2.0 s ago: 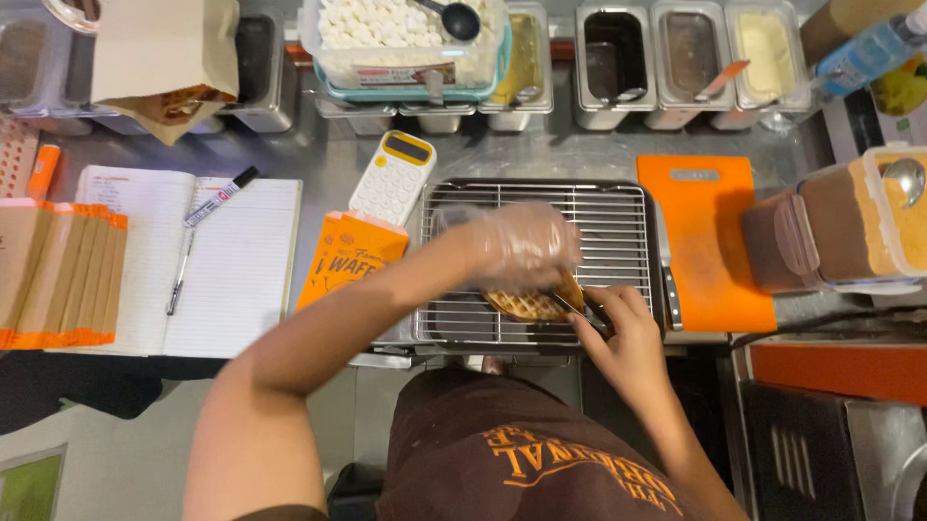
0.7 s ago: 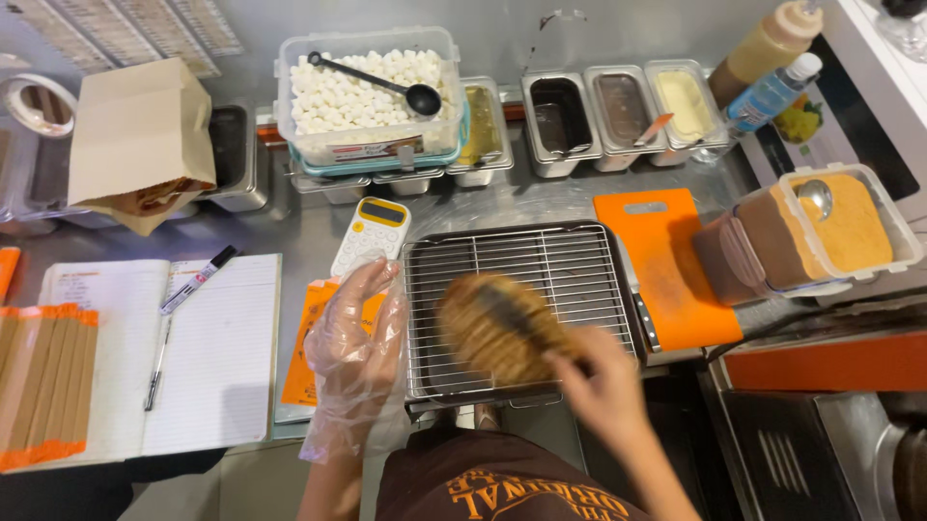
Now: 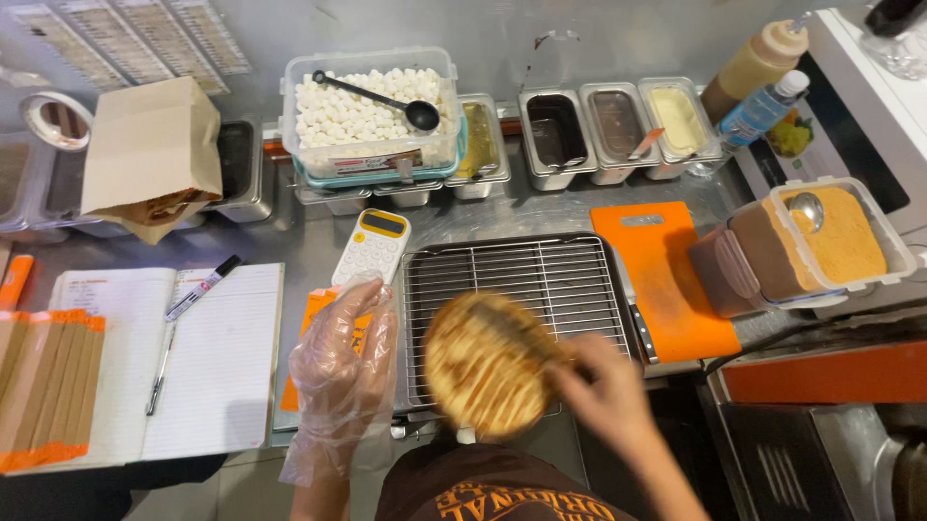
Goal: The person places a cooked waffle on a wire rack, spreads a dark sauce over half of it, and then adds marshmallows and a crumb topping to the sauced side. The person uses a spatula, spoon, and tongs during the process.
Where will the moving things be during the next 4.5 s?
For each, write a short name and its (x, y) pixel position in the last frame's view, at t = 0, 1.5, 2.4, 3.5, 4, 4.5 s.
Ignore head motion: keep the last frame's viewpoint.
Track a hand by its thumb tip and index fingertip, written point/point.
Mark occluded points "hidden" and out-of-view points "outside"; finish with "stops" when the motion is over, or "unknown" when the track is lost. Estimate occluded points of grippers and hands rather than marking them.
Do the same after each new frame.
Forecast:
round waffle: (488, 365) (592, 283) (705, 250) (667, 242) (695, 243) (524, 324)
metal tongs: (529, 339) (619, 318) (685, 275) (641, 264) (662, 268) (574, 366)
left hand: (383, 312)/(371, 286) (451, 312)/(452, 283) (415, 315)/(414, 292) (387, 311)/(382, 291) (406, 303)/(399, 279) (500, 307)/(504, 290)
right hand: (556, 366)/(560, 350) (614, 344)/(629, 337) (682, 309)/(700, 307) (653, 296)/(674, 305) (665, 304)/(683, 308) (590, 386)/(590, 352)

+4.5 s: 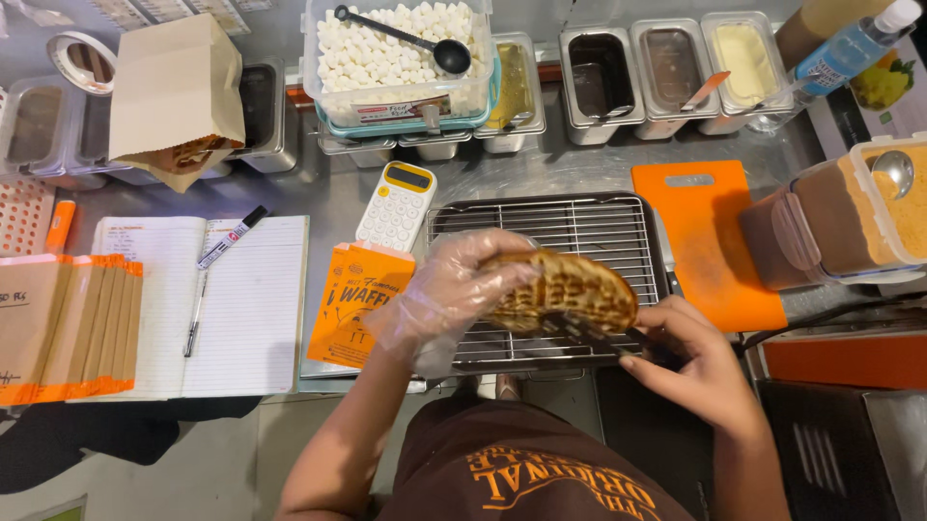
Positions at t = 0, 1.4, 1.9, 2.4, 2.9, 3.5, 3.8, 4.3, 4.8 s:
round waffle: (558, 294) (525, 336) (530, 341) (520, 339) (531, 314) (626, 267) (656, 261) (599, 256) (588, 249)
metal tongs: (608, 339) (558, 324) (557, 325) (546, 323) (559, 304) (647, 273) (665, 270) (621, 263) (616, 253)
wire rack with black tray: (543, 281) (543, 281) (543, 281) (543, 281) (543, 281) (527, 264) (526, 234) stops
left hand: (534, 275)/(538, 257) (440, 271)/(440, 251) (433, 277)/(434, 261) (422, 281)/(427, 265) (418, 276)/(425, 263) (512, 360)/(520, 305) (513, 327)/(520, 270) (499, 310)/(491, 264) (482, 261)/(447, 221)
right hand: (625, 360)/(627, 326) (592, 340)/(612, 336) (587, 356)/(587, 346) (582, 345)/(598, 338) (593, 332)/(603, 328) (667, 312)/(684, 313) (679, 308)/(701, 321) (642, 299)/(661, 302) (631, 284)/(637, 276)

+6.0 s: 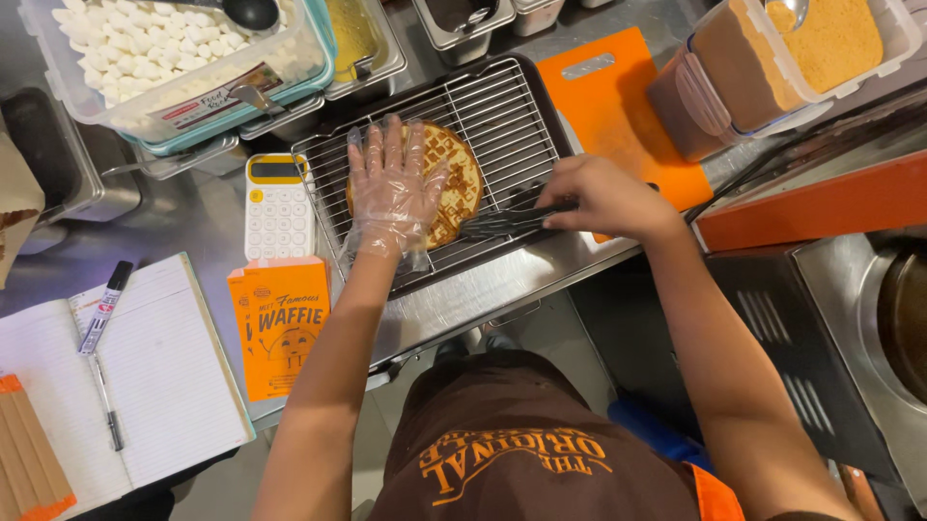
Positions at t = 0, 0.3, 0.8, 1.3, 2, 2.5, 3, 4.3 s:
round waffle: (420, 185) (421, 185) (408, 196) (394, 195) (432, 204) (411, 196) (399, 200) (443, 223)
metal tongs: (524, 219) (534, 201) (503, 235) (490, 175) (526, 175) (544, 225) (505, 269) (474, 231)
left hand: (442, 172)/(416, 121) (442, 173)/(419, 123) (432, 149)/(403, 98) (434, 177)/(417, 129) (432, 181)/(405, 133) (427, 180)/(383, 154) (443, 178)/(445, 138) (393, 185)/(413, 161)
right hand: (553, 222)/(547, 205) (565, 201)/(562, 183) (531, 242)/(528, 224) (508, 194)/(509, 182) (536, 198)/(541, 182) (555, 247)/(564, 230) (524, 287)/(520, 268) (504, 251)/(513, 238)

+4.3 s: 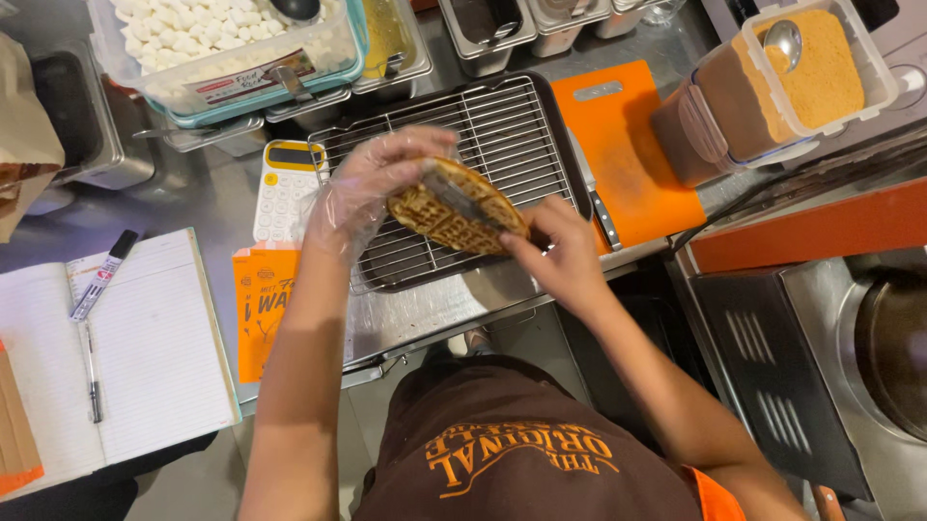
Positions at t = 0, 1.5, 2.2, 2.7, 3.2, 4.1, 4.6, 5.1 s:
round waffle: (456, 207) (436, 222) (446, 215) (443, 214) (453, 181) (467, 102) (454, 59) (430, 125)
metal tongs: (485, 214) (470, 217) (615, 207) (619, 189) (623, 171) stops
metal spreading spatula: (501, 32) (501, 32) (501, 32) (501, 32) (482, 18) outside outside (544, 17)
left hand: (417, 163)/(436, 146) (402, 252)/(410, 227) (387, 220)/(433, 201) (391, 206)/(423, 193) (401, 231)/(419, 172) (419, 95)/(451, 73) (390, 62)/(426, 38) (333, 146)/(396, 121)
right hand: (509, 240)/(518, 230) (488, 255)/(494, 251) (620, 234)/(636, 216) (557, 113)/(570, 49) (513, 3)/(515, 2) outside outside (626, 48)/(629, 36)

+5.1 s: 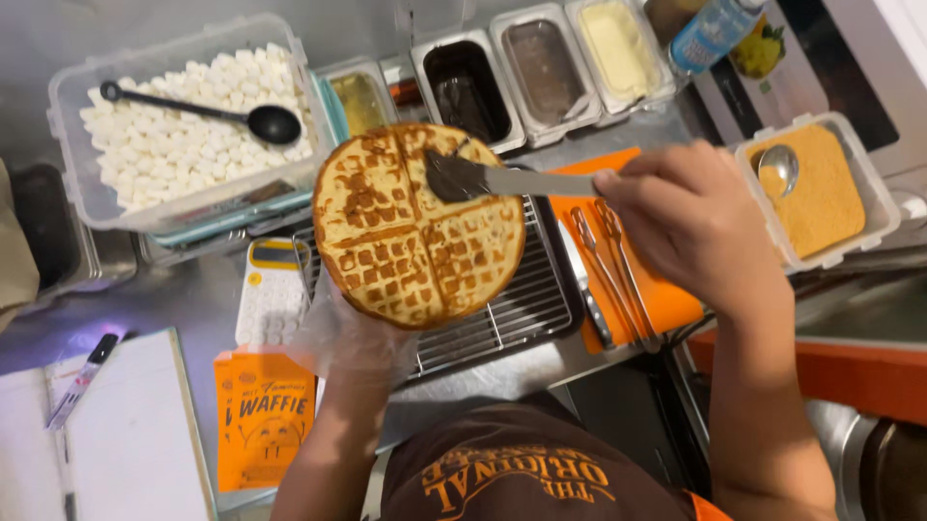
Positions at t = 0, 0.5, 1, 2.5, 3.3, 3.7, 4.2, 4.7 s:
round waffle: (419, 224) (459, 300) (479, 296) stops
metal spreading spatula: (521, 181) (530, 303) (522, 284) (531, 269) (528, 280) (507, 328) (514, 314) (519, 357)
left hand: (321, 251)/(384, 220) (391, 238)/(427, 266) (443, 266)/(445, 231) (446, 266)/(446, 230) (445, 265)/(446, 228) (444, 263)/(447, 229) (445, 266)/(449, 230) (443, 269)/(440, 225)
right hand: (609, 198)/(611, 190) (571, 330)/(570, 312) (553, 315)/(553, 300) (564, 296)/(562, 284) (558, 310)/(555, 297) (543, 364)/(536, 348) (548, 344)/(540, 332) (564, 388)/(548, 361)

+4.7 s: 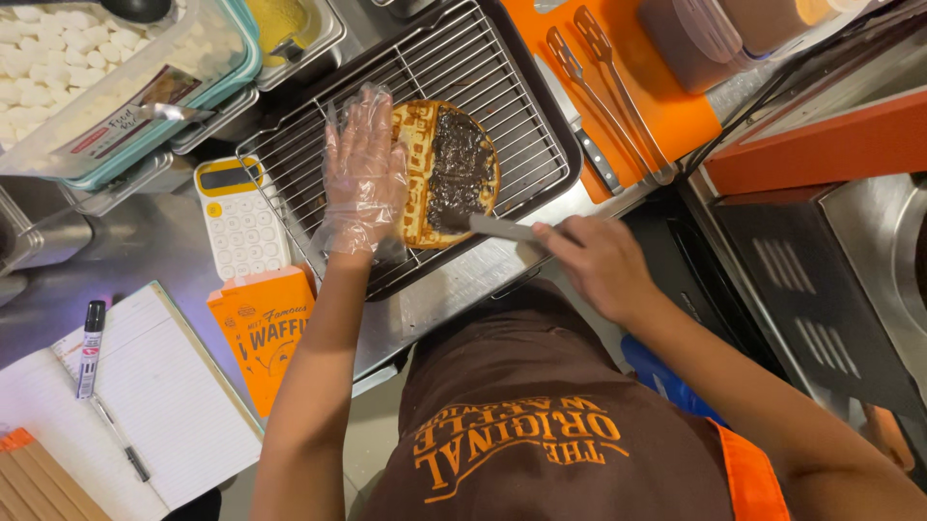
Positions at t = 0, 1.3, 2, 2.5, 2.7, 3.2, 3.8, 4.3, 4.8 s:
metal spreading spatula: (500, 227) (522, 139) (549, 160) (488, 100) (487, 104) (484, 212) (530, 214) (514, 229) (539, 196)
right hand: (561, 251)/(537, 224) (560, 176)/(558, 160) (593, 191)/(589, 175) (543, 113)/(528, 99) (539, 122)/(529, 112) (538, 233)/(524, 215) (589, 242)/(582, 229) (568, 243)/(562, 244) (577, 211)/(575, 210)

